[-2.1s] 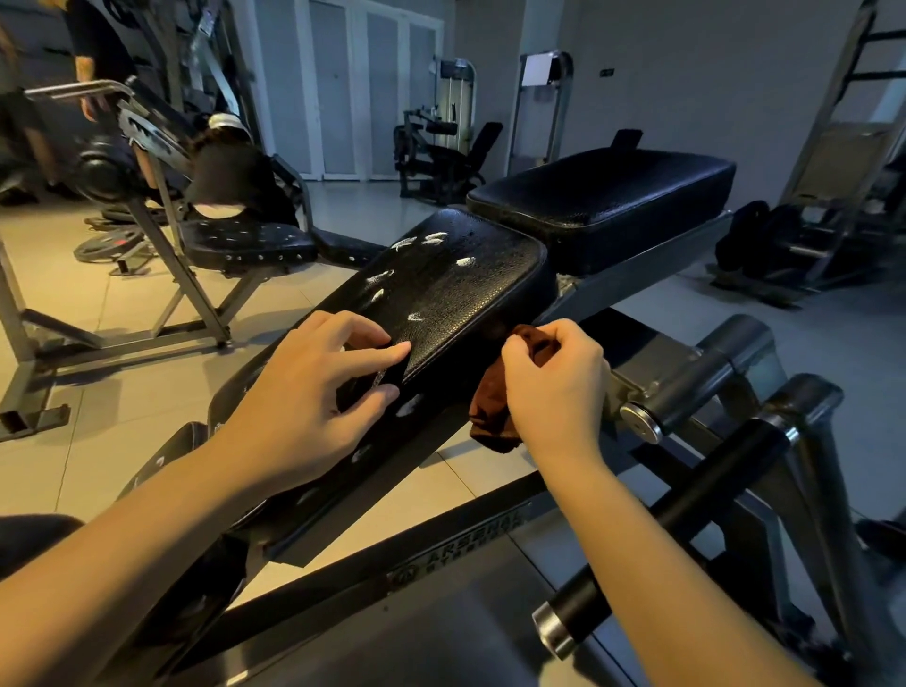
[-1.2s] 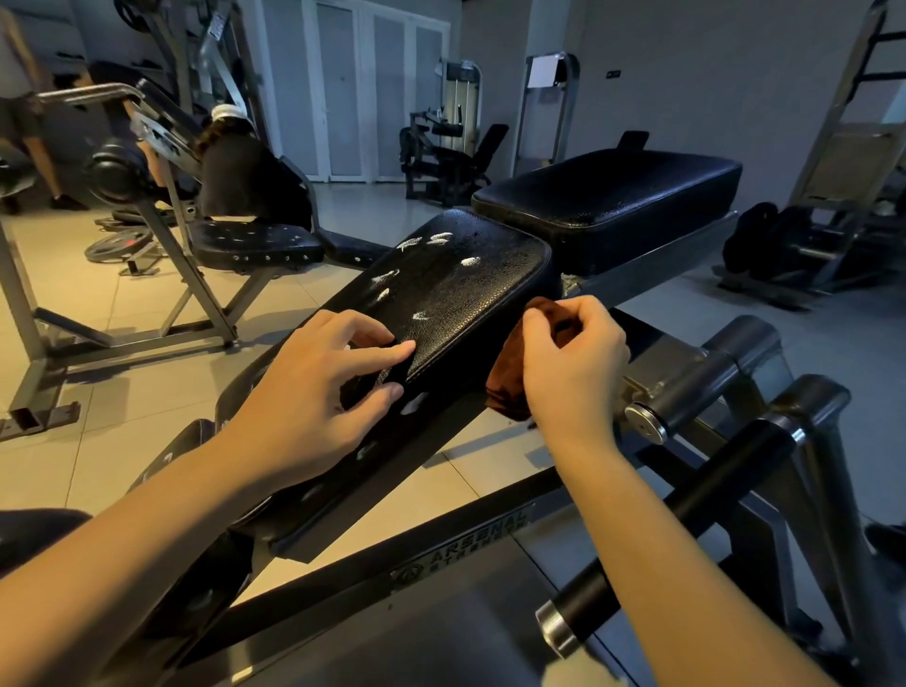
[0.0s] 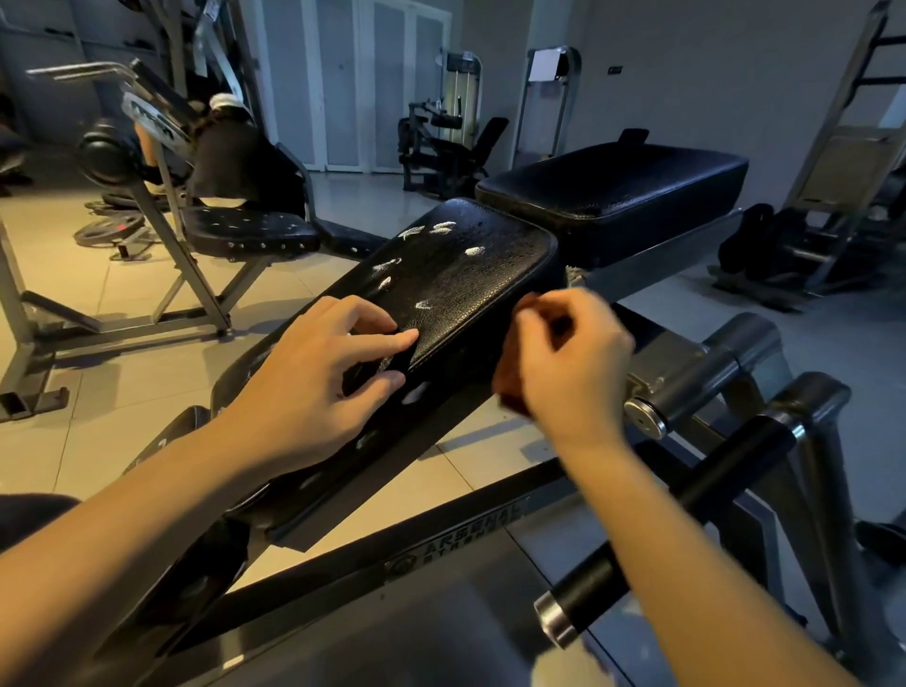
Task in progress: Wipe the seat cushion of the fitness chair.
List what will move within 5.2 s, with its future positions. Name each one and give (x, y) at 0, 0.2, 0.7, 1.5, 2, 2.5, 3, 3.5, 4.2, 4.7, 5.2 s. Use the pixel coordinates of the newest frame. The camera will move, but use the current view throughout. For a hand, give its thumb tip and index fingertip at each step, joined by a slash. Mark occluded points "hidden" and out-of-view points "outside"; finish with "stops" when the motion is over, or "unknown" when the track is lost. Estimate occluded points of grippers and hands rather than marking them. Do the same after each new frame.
small reddish-brown cloth: (515, 357) (457, 391) (410, 456) (390, 469) (413, 459) (466, 413) (477, 387) (450, 408) (492, 376) (484, 382) (434, 408)
left hand: (401, 371)/(419, 328) (403, 372)/(418, 328) (400, 372)/(419, 330) (388, 379)/(414, 331) (388, 380)/(412, 332) (392, 378)/(413, 331) (384, 385)/(398, 336) (363, 403)/(375, 354) (365, 411)/(377, 363) (366, 406)/(383, 363) (362, 407)/(371, 357)
right hand: (528, 314)/(530, 305) (469, 348)/(467, 342) (399, 419)/(400, 412) (383, 424)/(389, 420) (412, 413)/(419, 412) (476, 362)/(479, 361) (488, 339)/(494, 343) (466, 361)/(470, 363) (503, 329)/(511, 330) (492, 338)/(499, 339) (443, 368)/(450, 367)

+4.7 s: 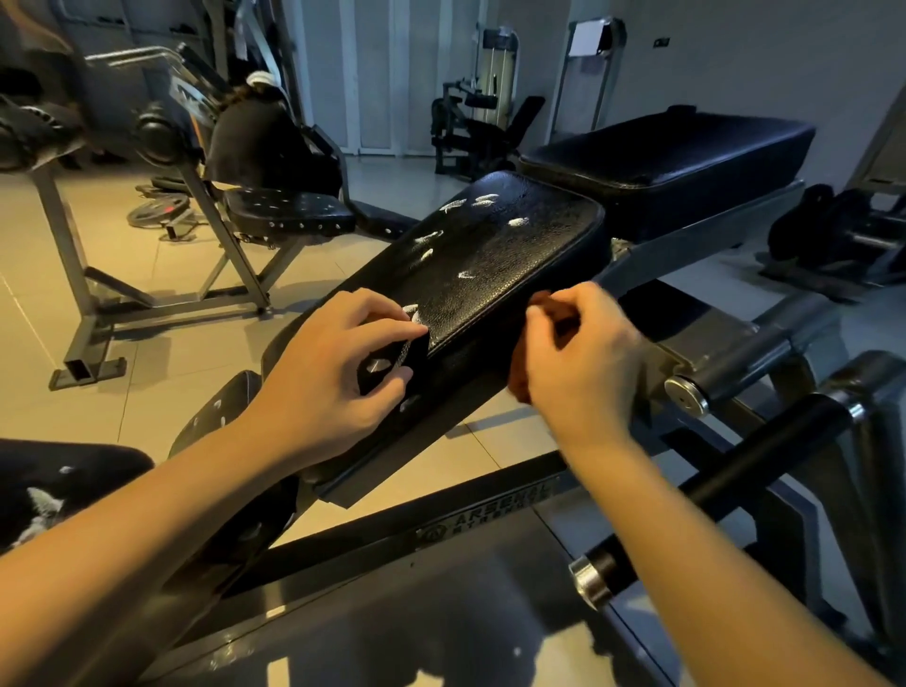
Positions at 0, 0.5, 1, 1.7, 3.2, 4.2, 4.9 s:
small reddish-brown cloth: (525, 351) (475, 374) (590, 322) (574, 315) (418, 429) (353, 476) (381, 447)
left hand: (411, 369)/(427, 329) (407, 369)/(415, 323) (407, 370)/(419, 329) (402, 373)/(410, 329) (366, 396)/(376, 354) (340, 414)/(339, 356) (336, 415)/(337, 356)
right hand: (534, 308)/(541, 309) (485, 335)/(492, 335) (622, 269)/(645, 268) (586, 279)/(591, 257) (425, 389)/(437, 387) (364, 435)/(371, 432) (399, 401)/(409, 403)

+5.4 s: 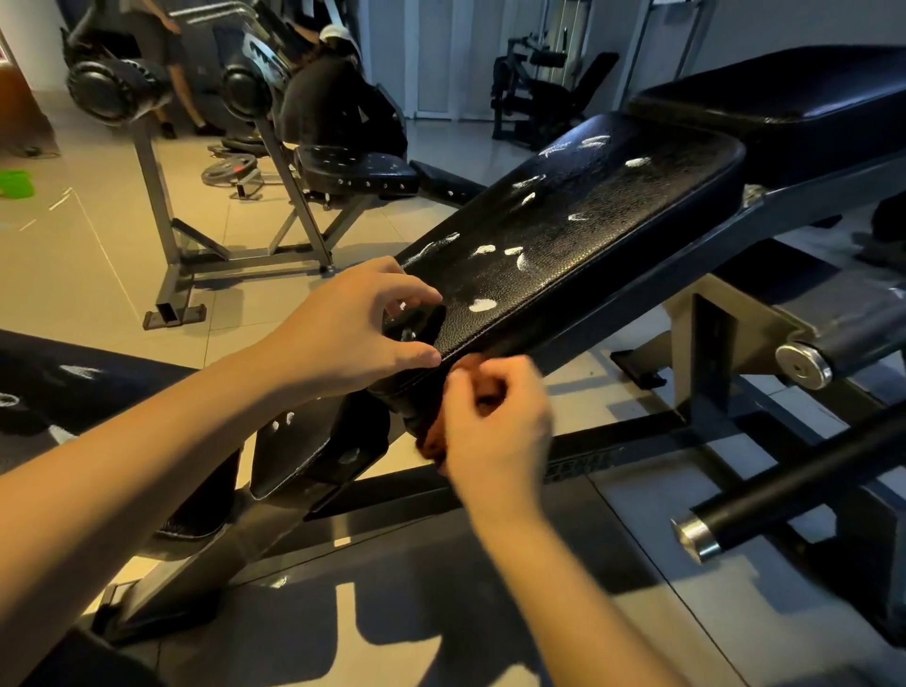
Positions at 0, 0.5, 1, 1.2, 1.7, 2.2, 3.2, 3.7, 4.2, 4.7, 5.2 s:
small reddish-brown cloth: (446, 414) (424, 437) (442, 425) (488, 391) (437, 443) (454, 409) (495, 389) (458, 414) (611, 321) (510, 354) (485, 384)
right hand: (459, 374)/(470, 374) (429, 394)/(441, 393) (455, 376)/(465, 380) (509, 349)/(516, 354) (449, 380)/(454, 389) (473, 355)/(476, 363) (524, 337)/(524, 344) (470, 361)/(471, 370) (645, 276)/(679, 284) (483, 349)/(507, 339) (500, 354)/(513, 344)

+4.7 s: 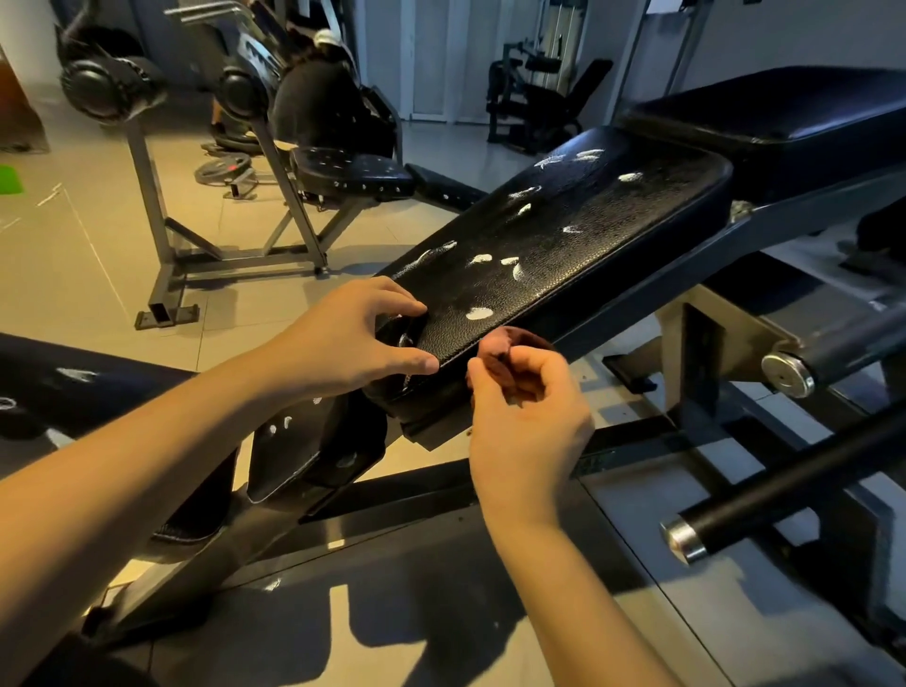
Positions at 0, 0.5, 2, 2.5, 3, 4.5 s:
small reddish-brown cloth: (505, 363) (482, 392) (385, 452) (491, 445) (439, 478) (401, 394)
left hand: (439, 356)/(433, 300) (432, 358)/(429, 305) (432, 351)/(428, 304) (466, 404)/(462, 385) (444, 417)/(446, 428) (405, 388)/(417, 370)
right hand: (479, 357)/(503, 348) (496, 362)/(509, 353) (410, 431)/(391, 421) (501, 376)/(506, 394) (463, 444)/(457, 418) (457, 376)/(452, 385)

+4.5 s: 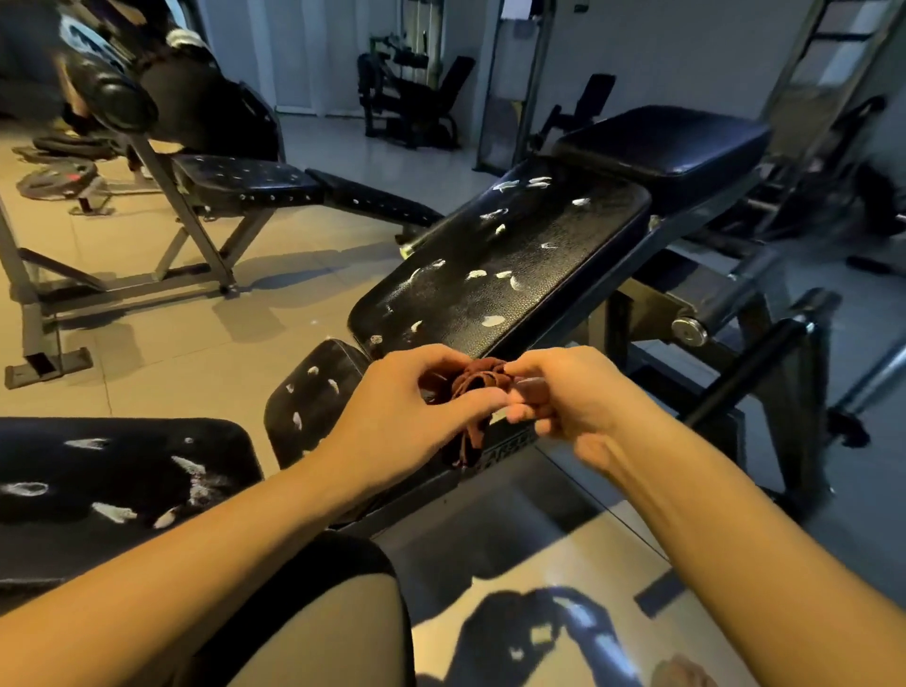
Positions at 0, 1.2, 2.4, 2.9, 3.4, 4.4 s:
small reddish-brown cloth: (474, 394) (368, 284) (389, 273) (383, 278) (402, 273) (390, 267)
left hand: (503, 387)/(492, 373) (366, 279)/(367, 282) (386, 269)/(384, 271) (384, 272)/(374, 274) (399, 268)/(403, 268) (407, 256)/(405, 256)
right hand: (505, 372)/(501, 381) (490, 364)/(556, 328) (529, 307)/(583, 279) (526, 310)/(586, 281) (526, 310)/(586, 278) (523, 310)/(576, 281)

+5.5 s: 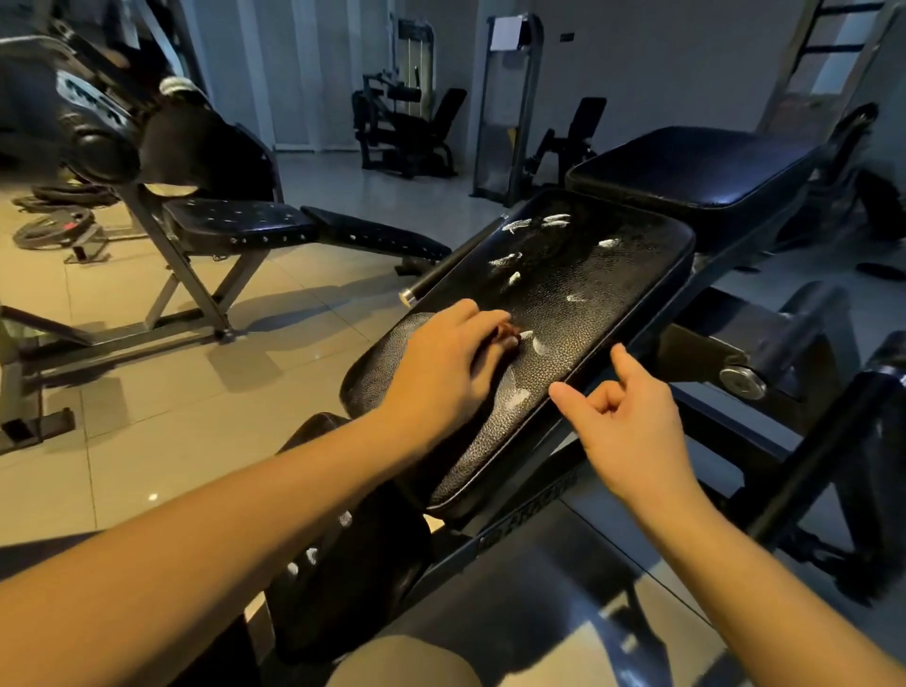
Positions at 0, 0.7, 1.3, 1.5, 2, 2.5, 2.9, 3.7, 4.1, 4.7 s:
small reddish-brown cloth: (501, 337) (474, 410) (401, 350) (490, 308) (530, 356) (489, 330) (495, 365) (505, 397) (420, 334) (522, 375)
left hand: (503, 338)/(504, 316) (476, 413)/(484, 387) (411, 348)/(411, 339) (500, 305)/(498, 295) (536, 364)/(532, 336) (499, 337)/(484, 333) (503, 371)/(491, 366) (508, 403)/(493, 400) (438, 336)/(426, 336) (524, 385)/(508, 383)
right hand: (556, 381)/(621, 330) (591, 347)/(653, 304) (593, 343)/(656, 301) (592, 342)/(654, 300) (593, 342)/(651, 299) (592, 341)/(651, 301) (593, 341)/(651, 299) (595, 340)/(654, 300) (596, 340)/(654, 300) (584, 339)/(638, 304)

